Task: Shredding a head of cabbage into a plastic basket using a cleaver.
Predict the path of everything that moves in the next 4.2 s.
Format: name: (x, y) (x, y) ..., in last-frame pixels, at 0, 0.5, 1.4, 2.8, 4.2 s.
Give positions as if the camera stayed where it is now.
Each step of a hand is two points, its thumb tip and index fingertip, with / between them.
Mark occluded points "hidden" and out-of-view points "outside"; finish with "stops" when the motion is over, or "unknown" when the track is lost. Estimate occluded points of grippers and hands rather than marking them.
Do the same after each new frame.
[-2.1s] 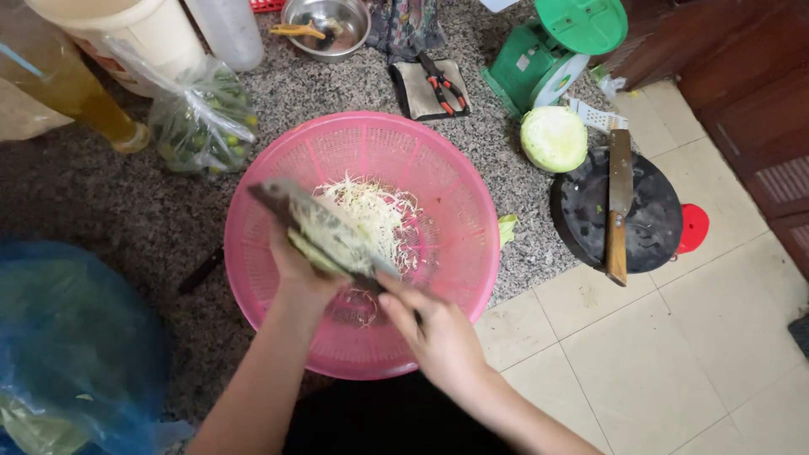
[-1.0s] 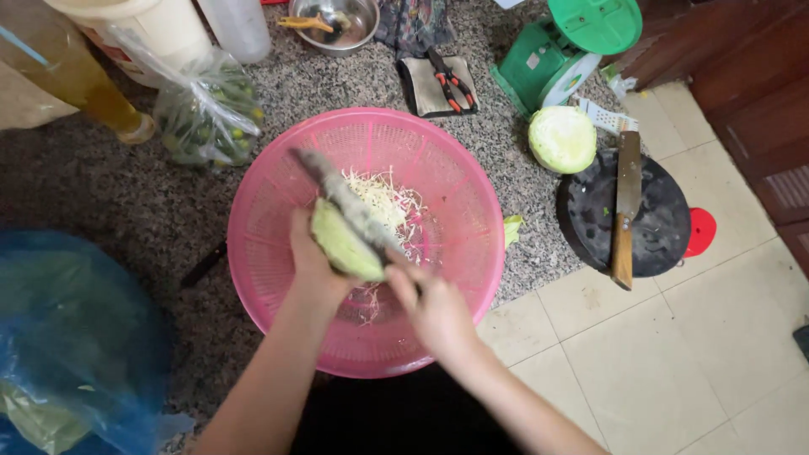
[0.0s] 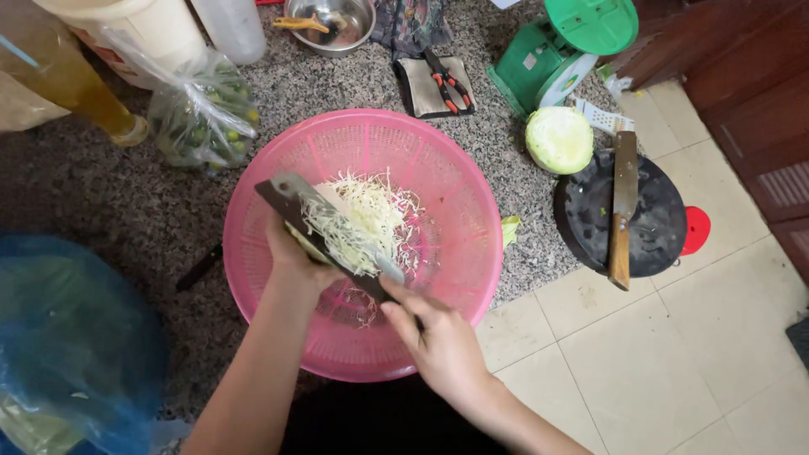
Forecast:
halved green cabbage head: (316, 235) (336, 246) (330, 242) (323, 238) (323, 250)
wooden-handled shredding cleaver: (338, 239) (352, 227) (348, 227) (393, 229) (324, 226)
left hand: (273, 195)/(337, 189) (309, 223)/(343, 211) (284, 198)/(331, 194) (267, 218)/(310, 206) (270, 223)/(318, 206)
right hand: (386, 304)/(383, 275) (392, 292)/(386, 274) (396, 303)/(392, 273) (428, 267)/(428, 306) (370, 296)/(366, 271)

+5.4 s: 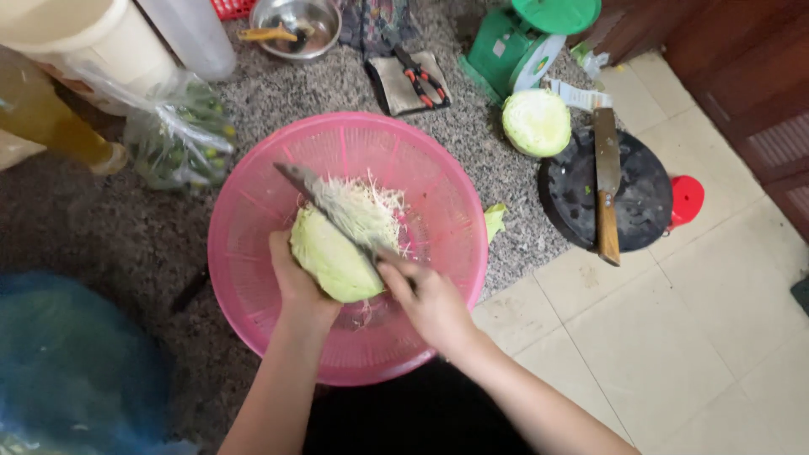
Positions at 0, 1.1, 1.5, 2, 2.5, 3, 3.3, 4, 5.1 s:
halved green cabbage head: (334, 255) (305, 247) (317, 243) (317, 238) (331, 241) (321, 244) (311, 247) (336, 247) (324, 243)
wooden-handled shredding cleaver: (338, 215) (322, 256) (373, 240) (391, 226) (383, 223) (383, 223) (389, 224) (326, 220) (324, 269)
left hand: (281, 230)/(325, 208) (252, 221)/(308, 212) (266, 217)/(312, 209) (270, 208)/(319, 214) (283, 218)/(331, 219) (271, 226)/(322, 214) (265, 223)/(315, 211) (281, 226)/(324, 211) (274, 223)/(309, 201)
right hand: (383, 277)/(376, 260) (373, 312)/(367, 288) (408, 279)/(399, 281) (420, 259)/(417, 243) (381, 240)/(383, 234) (495, 215)/(516, 205) (409, 271)/(418, 235) (388, 280)/(381, 265) (380, 335)/(373, 302)

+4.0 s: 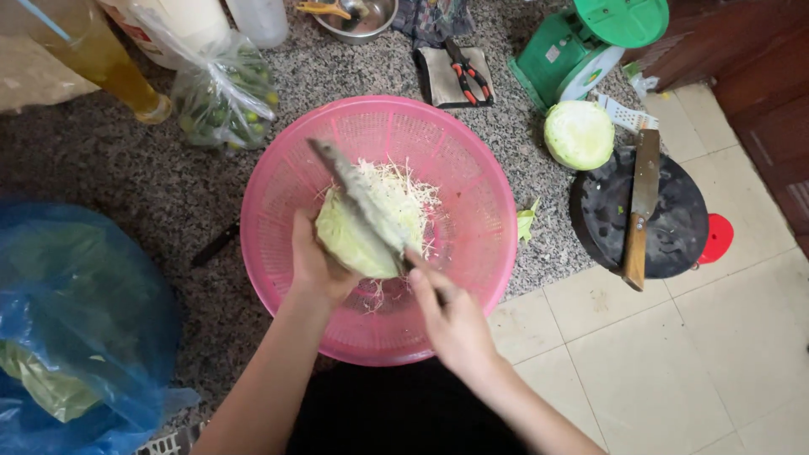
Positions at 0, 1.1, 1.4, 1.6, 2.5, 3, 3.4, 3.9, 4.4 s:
halved green cabbage head: (359, 235) (347, 229) (339, 243) (336, 241) (354, 250) (349, 245) (338, 242) (337, 228) (348, 241)
wooden-handled shredding cleaver: (367, 210) (360, 260) (362, 231) (353, 231) (373, 209) (363, 216) (352, 222) (357, 265) (374, 215)
left hand: (307, 208)/(349, 197) (301, 204)/(336, 185) (315, 215)/(349, 202) (305, 215)/(339, 201) (318, 221)/(338, 209) (304, 209)/(342, 198) (312, 214)/(344, 201) stops
right hand: (412, 276)/(404, 259) (398, 331)/(394, 295) (390, 308)/(385, 277) (381, 302)/(377, 273) (393, 272)/(386, 260) (391, 289)/(388, 263) (383, 294)/(380, 265) (395, 323)/(389, 304) (399, 271)/(392, 258)

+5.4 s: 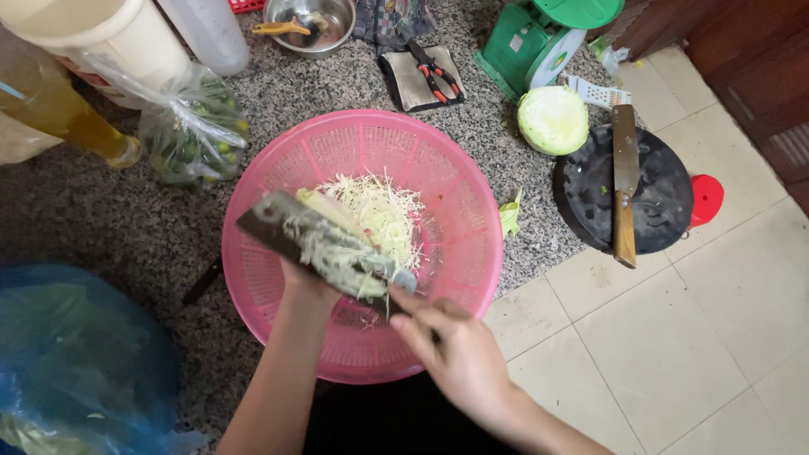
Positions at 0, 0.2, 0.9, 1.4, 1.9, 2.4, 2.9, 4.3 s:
halved green cabbage head: (329, 227) (328, 228) (324, 251) (327, 234) (331, 239) (334, 242) (341, 250) (344, 258)
wooden-handled shredding cleaver: (334, 253) (333, 253) (331, 231) (341, 254) (342, 244) (345, 251) (335, 225) (338, 239)
left hand: (282, 214)/(329, 201) (285, 216)/(330, 203) (279, 222)/(317, 206) (297, 215)/(332, 199) (296, 214)/(344, 199) (299, 214)/(343, 203) (301, 218)/(341, 208) (302, 222)/(348, 211)
right hand: (397, 326)/(399, 324) (388, 325)/(385, 290) (376, 286)/(372, 267) (395, 317)/(389, 287) (392, 315)/(389, 282) (395, 319)/(390, 289) (385, 287)/(383, 266) (387, 303)/(385, 275)

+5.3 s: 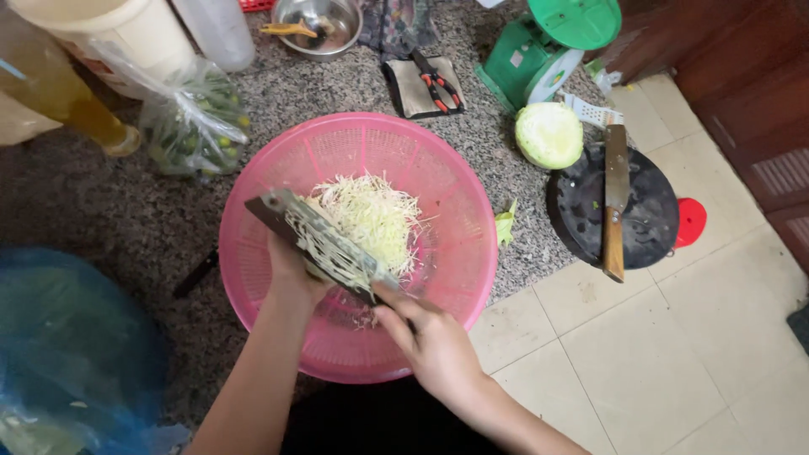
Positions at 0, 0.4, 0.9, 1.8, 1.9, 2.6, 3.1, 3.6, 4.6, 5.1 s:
halved green cabbage head: (326, 248) (335, 249) (338, 246) (339, 243) (348, 245) (346, 240) (345, 221) (335, 224) (341, 238) (353, 251)
wooden-handled shredding cleaver: (329, 249) (335, 235) (349, 235) (349, 231) (344, 223) (391, 205) (347, 253) (337, 261) (343, 236) (346, 213)
left hand: (295, 210)/(345, 207) (286, 214)/(332, 216) (293, 215)/(331, 216) (283, 203)/(339, 203) (295, 210)/(342, 215) (304, 213)/(341, 207) (305, 202)/(362, 198) (321, 208)/(363, 208) (325, 204)/(365, 200) (327, 210)/(363, 207)
right hand: (377, 313)/(374, 286) (383, 291)/(380, 269) (400, 303)/(394, 280) (397, 299)/(393, 272) (394, 284)/(389, 260) (422, 259)/(411, 261) (403, 328)/(397, 297) (389, 329)/(386, 299) (389, 308)/(388, 280) (385, 274)/(381, 257)

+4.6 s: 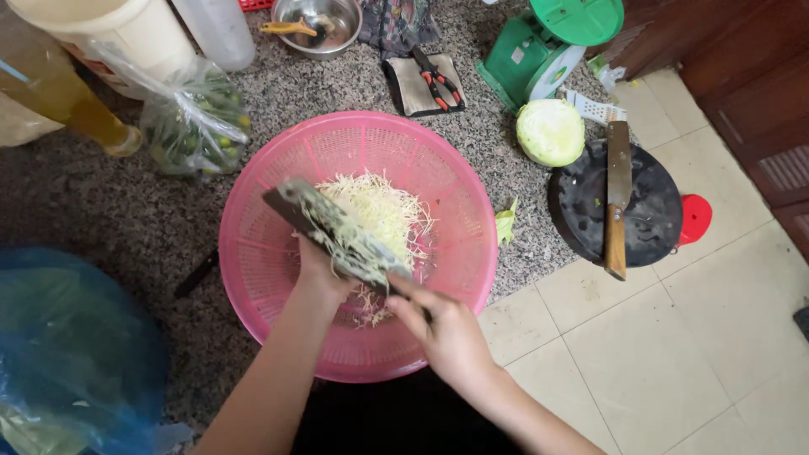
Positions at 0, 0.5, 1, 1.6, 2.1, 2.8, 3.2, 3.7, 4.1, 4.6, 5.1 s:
halved green cabbage head: (341, 238) (354, 251) (353, 241) (311, 217) (321, 225) (311, 220) (360, 243) (372, 245) (345, 215) (340, 226) (345, 231)
wooden-handled shredding cleaver: (344, 236) (347, 212) (389, 215) (385, 255) (375, 247) (387, 236) (366, 226) (382, 218) (342, 232) (354, 258) (352, 258)
left hand: (325, 204)/(365, 199) (327, 210)/(363, 206) (312, 209)/(348, 217) (284, 192)/(273, 197) (281, 193)/(293, 199) (251, 196)/(288, 188) (314, 200)/(367, 196) (325, 199)/(373, 195) (310, 192)/(361, 187) (313, 197)/(355, 189) (323, 218)/(371, 204)
right hand: (391, 308)/(390, 279) (387, 274)/(382, 257) (417, 250)/(407, 269) (407, 321)/(399, 291) (398, 315)/(390, 295) (403, 318)/(399, 293) (425, 301)/(420, 275) (425, 295)/(422, 268) (401, 314)/(399, 281) (413, 329)/(408, 294) (403, 325)/(399, 293)

